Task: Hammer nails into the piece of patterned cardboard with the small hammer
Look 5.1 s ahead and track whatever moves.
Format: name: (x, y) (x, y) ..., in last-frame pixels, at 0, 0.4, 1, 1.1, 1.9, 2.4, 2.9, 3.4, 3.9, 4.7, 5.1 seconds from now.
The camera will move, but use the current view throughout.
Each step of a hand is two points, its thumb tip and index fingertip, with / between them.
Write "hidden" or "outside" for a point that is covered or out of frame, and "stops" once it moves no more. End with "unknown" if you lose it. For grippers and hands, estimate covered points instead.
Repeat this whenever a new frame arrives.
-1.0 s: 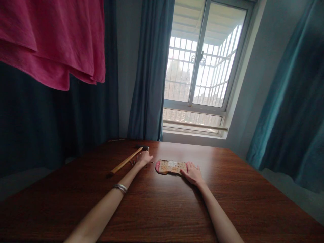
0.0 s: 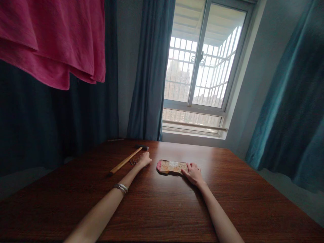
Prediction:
small wooden-handled hammer: (129, 157) (129, 157) (129, 157) (129, 157) (129, 157) (129, 157) (130, 157) (130, 156) (142, 157) (174, 160) (176, 170)
metal nail: (150, 161) (156, 157) (169, 161) stops
left hand: (151, 161)/(149, 159) (157, 157)/(156, 158) (170, 160)/(169, 161) (170, 159)/(169, 160) (171, 160)/(171, 161) (170, 162)/(171, 163) stops
right hand: (183, 170)/(186, 165) (183, 170)/(186, 164) (183, 169)/(185, 164) (183, 169)/(185, 164) (183, 169)/(185, 164) (154, 160)/(153, 156) (109, 170)/(116, 166) (111, 166)/(119, 164) unknown

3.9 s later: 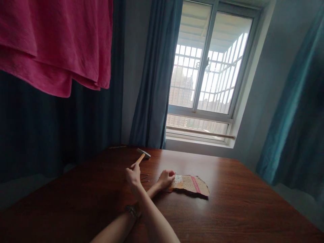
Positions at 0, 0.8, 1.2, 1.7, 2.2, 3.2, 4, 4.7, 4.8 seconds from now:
small wooden-handled hammer: (145, 170) (181, 178) (183, 190) stops

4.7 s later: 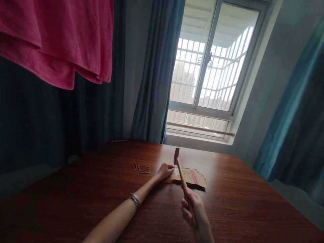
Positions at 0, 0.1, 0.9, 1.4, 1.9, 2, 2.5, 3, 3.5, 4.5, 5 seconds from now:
small wooden-handled hammer: (183, 180) (183, 180) (182, 180) (183, 180) (182, 180) (182, 180) (210, 186) (222, 194) (219, 194) (219, 197) (219, 197)
left hand: (174, 169)/(176, 169) (174, 169)/(176, 169) (174, 169)/(176, 169) (175, 169)/(176, 171) (174, 169)/(175, 169) (175, 169)/(175, 169) (175, 169)/(175, 171) (174, 170)/(175, 170) (175, 171)/(174, 169) (168, 162)/(166, 164) (149, 167)/(144, 165)
right hand: (186, 187)/(183, 191) (187, 187)/(183, 191) (186, 187)/(184, 193) (186, 187)/(184, 193) (186, 188)/(183, 191) (186, 188)/(183, 193) (207, 198)/(208, 200) (224, 207)/(222, 200) (222, 208)/(220, 202) (187, 169)/(184, 168) (187, 171)/(184, 171)

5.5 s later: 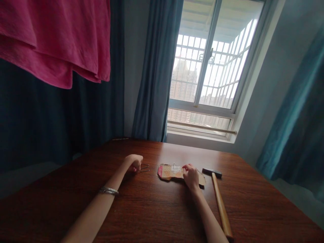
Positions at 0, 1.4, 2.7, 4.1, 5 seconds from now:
small wooden-handled hammer: (218, 196) (218, 196) (218, 196) (218, 196) (220, 188)
metal nail: (136, 169) (177, 162) (175, 165) stops
left hand: (140, 172)/(139, 169) (170, 164)/(171, 164) (172, 164)/(175, 161) (177, 165)/(177, 165) (176, 166)/(176, 165)
right hand: (186, 169)/(183, 169) (178, 161)/(177, 163) (177, 165)/(175, 166) (184, 168)/(182, 164) (221, 201)/(223, 204)

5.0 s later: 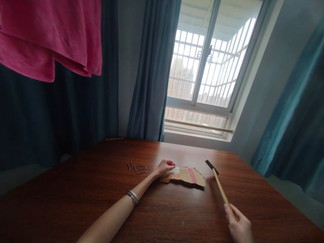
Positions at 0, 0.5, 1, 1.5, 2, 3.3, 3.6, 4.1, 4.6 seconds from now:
small wooden-handled hammer: (221, 190) (195, 183) (190, 183) (189, 182) (188, 181) (187, 182) (194, 182) (224, 196) (223, 196)
right hand: (224, 205)/(225, 207) (204, 198)/(204, 208) (197, 196)/(195, 201) (197, 197)/(195, 203) (196, 196)/(195, 202) (195, 196)/(194, 201) (203, 199)/(198, 196) (231, 212)/(234, 210) (231, 213)/(234, 211)

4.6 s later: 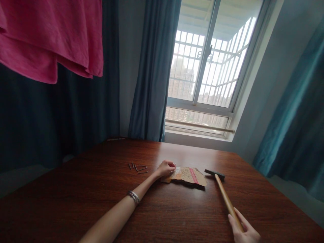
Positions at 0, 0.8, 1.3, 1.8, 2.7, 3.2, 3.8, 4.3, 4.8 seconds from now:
metal nail: (129, 166) (129, 166) (129, 166) (129, 166) (129, 166) (144, 158) (175, 169) (181, 164) (178, 165)
left hand: (175, 169)/(175, 169) (175, 169)/(175, 169) (175, 169)/(175, 169) (173, 168)/(174, 165) (129, 167)/(127, 167) (144, 159)/(143, 160) (175, 168)/(175, 170) (172, 165)/(172, 164) (171, 162)/(174, 159)
right hand: (233, 213)/(236, 211) (235, 222)/(236, 216) (189, 169)/(186, 168) (186, 171)/(184, 171) (187, 171)/(185, 171) (187, 170)/(185, 169) (179, 168)/(176, 168) (182, 164)/(180, 165) (179, 164)/(178, 164)

